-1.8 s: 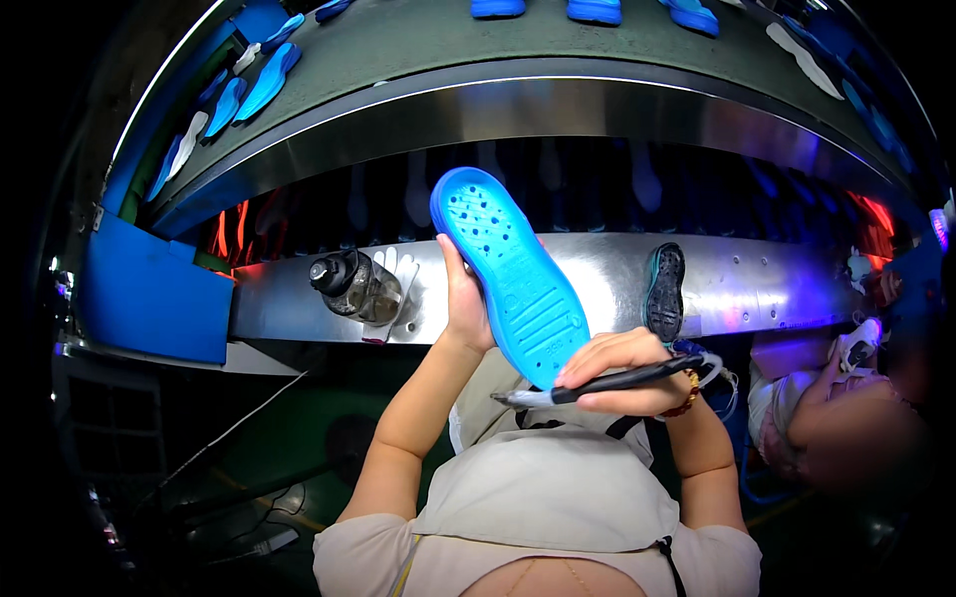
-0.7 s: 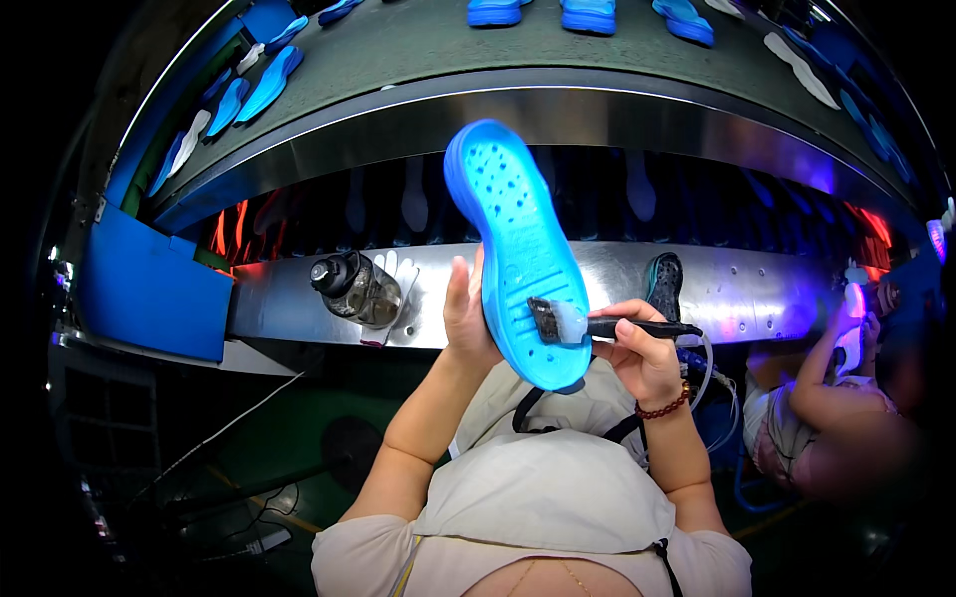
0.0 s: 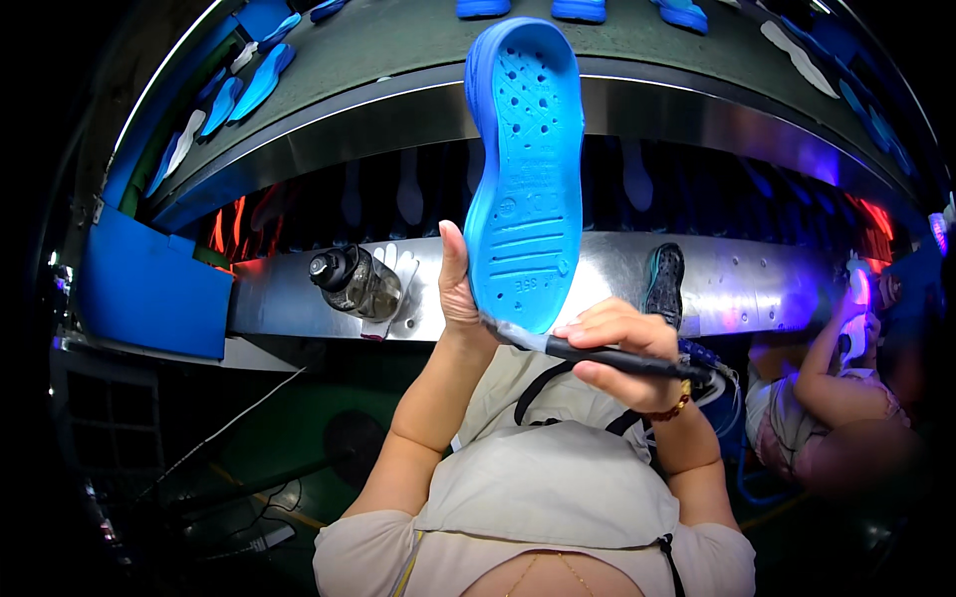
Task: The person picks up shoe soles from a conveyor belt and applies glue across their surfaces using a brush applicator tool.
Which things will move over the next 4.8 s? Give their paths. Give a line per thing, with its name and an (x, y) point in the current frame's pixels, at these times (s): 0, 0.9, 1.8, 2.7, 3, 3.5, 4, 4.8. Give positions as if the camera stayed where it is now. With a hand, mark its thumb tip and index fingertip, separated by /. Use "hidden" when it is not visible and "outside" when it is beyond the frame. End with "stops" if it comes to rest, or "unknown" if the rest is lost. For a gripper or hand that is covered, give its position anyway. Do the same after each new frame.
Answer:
black glue brush applicator: (595, 355) (658, 367) (661, 316) (679, 277) (678, 287) (680, 293) (674, 287) (702, 284)
blue shoe sole: (526, 182) (602, 274) (566, 280) (338, 39) (327, 44) stops
blue shoe sole: (482, 6) (482, 6) (482, 6) (482, 6) outside (475, 11) (479, 159) (549, 250)
left hand: (432, 224)/(528, 199) (540, 228)/(589, 253) (520, 244)/(560, 261) (315, 81)/(363, 45) outside (415, 65)/(402, 31) (465, 194)/(478, 196) (529, 257)/(555, 263)
right hand: (583, 362)/(580, 337) (634, 372)/(612, 368) (642, 340)/(622, 313) (696, 276)/(677, 264) (695, 285)/(679, 277) (693, 290)/(678, 283) (688, 283)/(674, 278) (724, 285)/(707, 272)

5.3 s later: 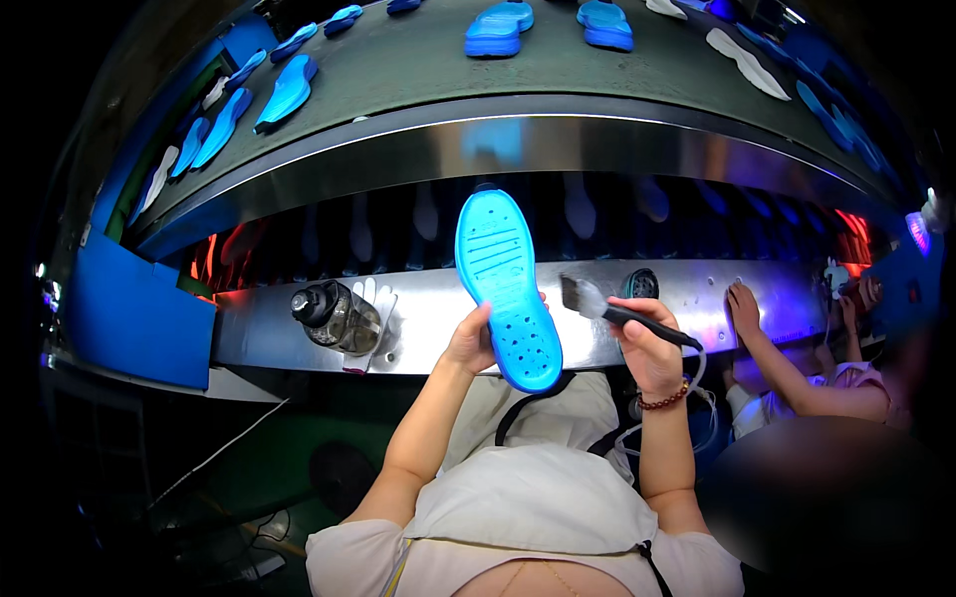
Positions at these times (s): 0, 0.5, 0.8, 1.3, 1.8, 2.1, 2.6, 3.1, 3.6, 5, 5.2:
black glue brush applicator: (627, 316) (584, 275) (564, 282) (590, 331) (582, 331) (592, 349) (612, 342) (593, 335) (621, 380) (599, 350) (612, 396)
blue shoe sole: (508, 290) (530, 312) (534, 310) (509, 306) (516, 299) (495, 280) (470, 259) (516, 220) (586, 302) (540, 321) (517, 318)
left hand: (487, 300)/(527, 280) (460, 289)/(551, 285) (472, 286)/(545, 276) (443, 279)/(529, 273) (431, 281)/(525, 265) (411, 275)/(519, 250) (383, 263)/(487, 224) (444, 279)/(529, 247) (529, 294)/(561, 305) (482, 273)/(555, 275) (458, 272)/(533, 268)
right hand: (631, 327)/(625, 301) (580, 276)/(573, 262) (546, 282)/(545, 267) (569, 343)/(561, 324) (568, 342)/(559, 323) (575, 364)/(566, 345) (594, 367)/(588, 344) (593, 348)/(583, 328) (602, 399)/(589, 381) (583, 354)/(578, 342) (586, 395)/(580, 385)

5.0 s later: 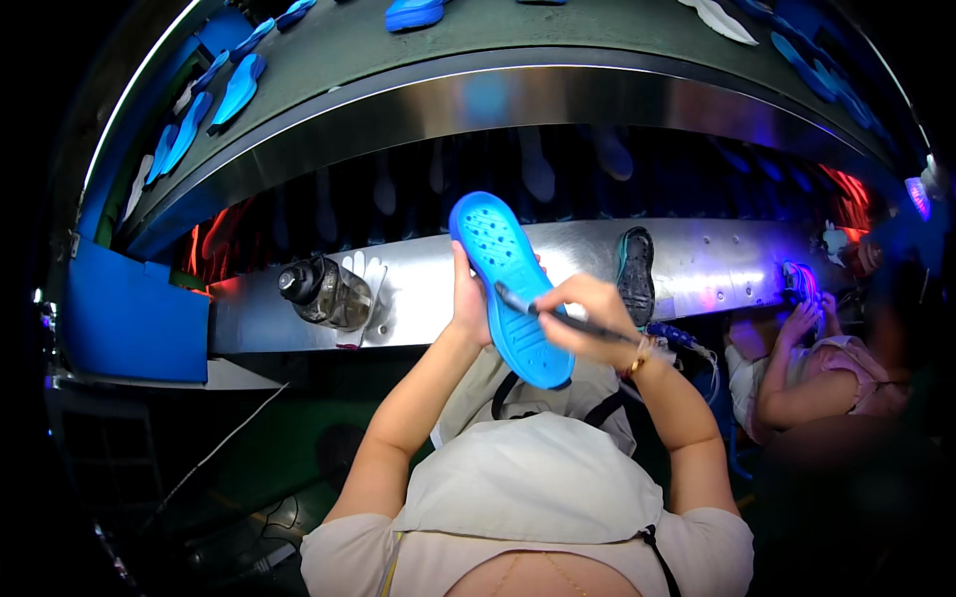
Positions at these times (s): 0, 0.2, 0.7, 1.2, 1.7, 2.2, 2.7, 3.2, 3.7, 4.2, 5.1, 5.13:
black glue brush applicator: (568, 319) (580, 370) (577, 337) (592, 323) (588, 329) (587, 374) (615, 346) (627, 300) (572, 274) (545, 244) (591, 207) (594, 204)
blue shoe sole: (511, 290) (484, 287) (462, 263) (453, 238) (491, 185) (515, 192) (571, 295) (540, 293) (567, 266) (557, 256) (529, 243) (529, 241)
left hand: (447, 244)/(525, 241) (422, 245)/(500, 235) (377, 235)/(467, 206) (358, 202)/(458, 168) (440, 225)/(498, 201) (449, 207)/(501, 197) (539, 272)/(556, 281) (510, 272)/(524, 282) (531, 258)/(548, 250) (525, 245)/(541, 251) (493, 238)/(512, 238) (491, 236)/(512, 238)
right hand: (551, 324)/(545, 312) (552, 369)/(544, 359) (561, 353)/(555, 335) (583, 341)/(573, 325) (575, 339)/(571, 319) (572, 387)/(564, 367) (594, 361)/(582, 351) (613, 325)/(599, 307) (537, 291)/(539, 288) (518, 240)/(529, 257) (581, 184)/(578, 200) (582, 184)/(579, 197)

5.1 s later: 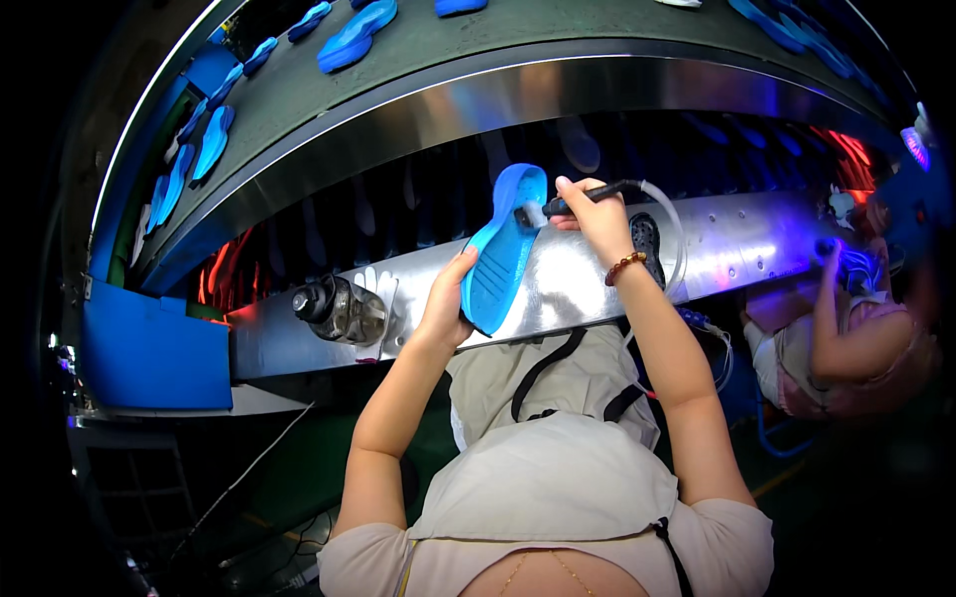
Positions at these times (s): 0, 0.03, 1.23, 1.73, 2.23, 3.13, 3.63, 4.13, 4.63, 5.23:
black glue brush applicator: (571, 203) (573, 200) (586, 241) (586, 284) (641, 266) (645, 254) (628, 252) (575, 221) (602, 271) (594, 272)
blue shoe sole: (503, 251) (503, 249) (499, 248) (471, 218) (271, 94) (262, 97) stops
blue shoe sole: (357, 36) (357, 36) (357, 36) (357, 36) (357, 36) (348, 74) (415, 259) (554, 269) (531, 262) (552, 275)
left hand: (474, 248)/(495, 244) (472, 246)/(495, 245) (450, 254)/(493, 251) (407, 247)/(456, 234) (285, 87)/(297, 96) (346, 91)/(328, 86) (379, 280)/(426, 240) (496, 257)/(556, 243) (473, 242)/(544, 234) (486, 248)/(557, 235)
right hand: (556, 181)/(557, 198) (558, 181)/(559, 194) (621, 217)/(587, 229) (618, 261)/(586, 275) (678, 254)/(646, 254) (653, 257)/(650, 245) (634, 253)/(629, 242) (560, 229)/(559, 217) (592, 283)/(582, 269) (580, 281)/(571, 266)

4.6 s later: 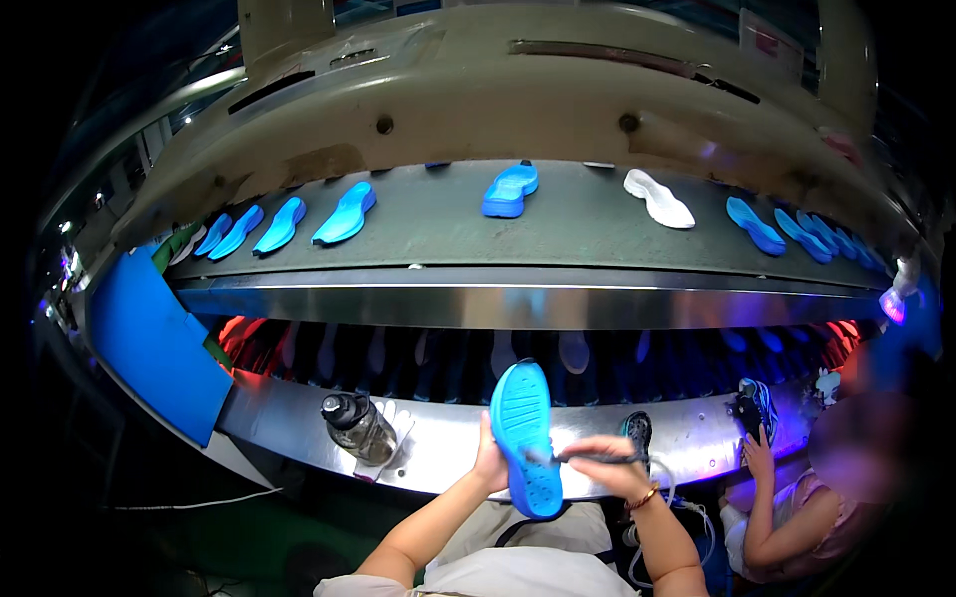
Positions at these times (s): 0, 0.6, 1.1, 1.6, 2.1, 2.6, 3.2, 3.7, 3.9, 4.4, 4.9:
black glue brush applicator: (583, 457) (575, 456) (595, 433) (593, 489) (588, 481) (582, 483) (609, 490) (621, 494) (612, 491) (620, 473) (573, 479)
blue shoe sole: (526, 439) (540, 453) (544, 439) (507, 420) (494, 396) (545, 389) (572, 449) (555, 450) (551, 446) (518, 433) (528, 442)
left hand: (481, 411)/(542, 417) (491, 419)/(552, 422) (492, 409)/(567, 419) (443, 412)/(530, 397) (423, 390)/(504, 368) (500, 413)/(543, 407) (537, 433)/(559, 445) (519, 428)/(541, 445) (512, 431)/(532, 435) (463, 401)/(516, 405) (478, 400)/(542, 406)
right hand: (572, 465)/(567, 452) (562, 462)/(557, 449) (591, 440)/(584, 428) (585, 498)/(578, 483) (582, 494)/(576, 478) (575, 496)/(569, 478) (593, 505)/(582, 493) (612, 506)/(602, 496) (608, 499)/(600, 491) (617, 485)/(612, 468) (562, 478)/(562, 468)

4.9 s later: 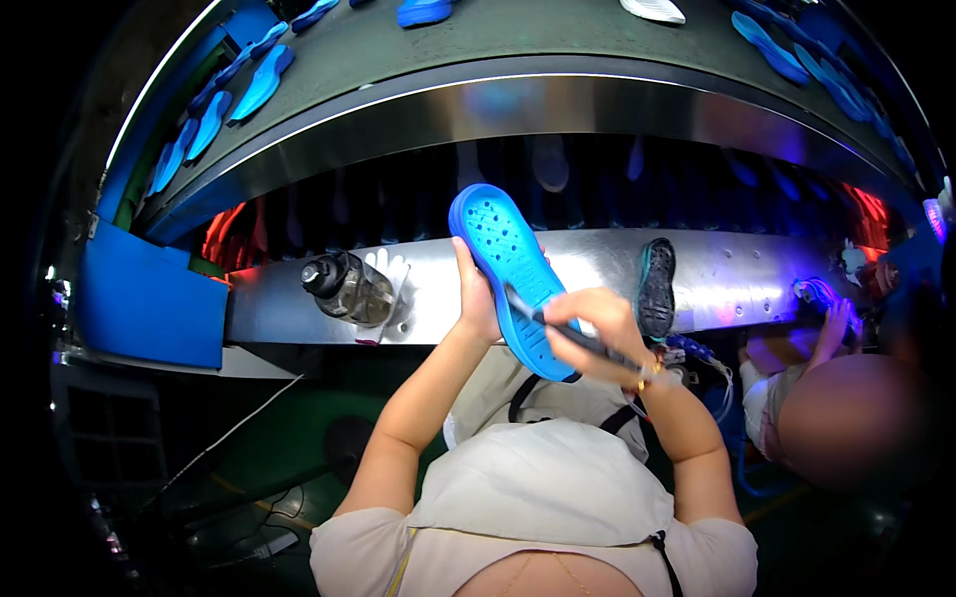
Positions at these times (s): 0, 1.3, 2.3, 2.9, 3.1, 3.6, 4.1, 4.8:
black glue brush applicator: (571, 333) (610, 323) (609, 326) (623, 375) (628, 369) (645, 334) (655, 230) (645, 307)
blue shoe sole: (517, 282) (472, 235) (529, 178) (590, 297) (584, 311) (560, 292) (556, 273) (327, 24)
left hand: (451, 236)/(532, 235) (372, 199)/(478, 165) (458, 217)/(509, 195) (543, 266)/(573, 286) (557, 282)/(569, 298) (518, 268)/(550, 281) (513, 250)/(557, 264) (295, 95)/(328, 56)
right hand: (557, 331)/(556, 319) (615, 334)/(608, 317) (596, 337)/(589, 317) (610, 387)/(590, 378) (626, 368)/(601, 368) (633, 360)/(614, 330) (646, 229)/(639, 224) (655, 302)/(641, 296)

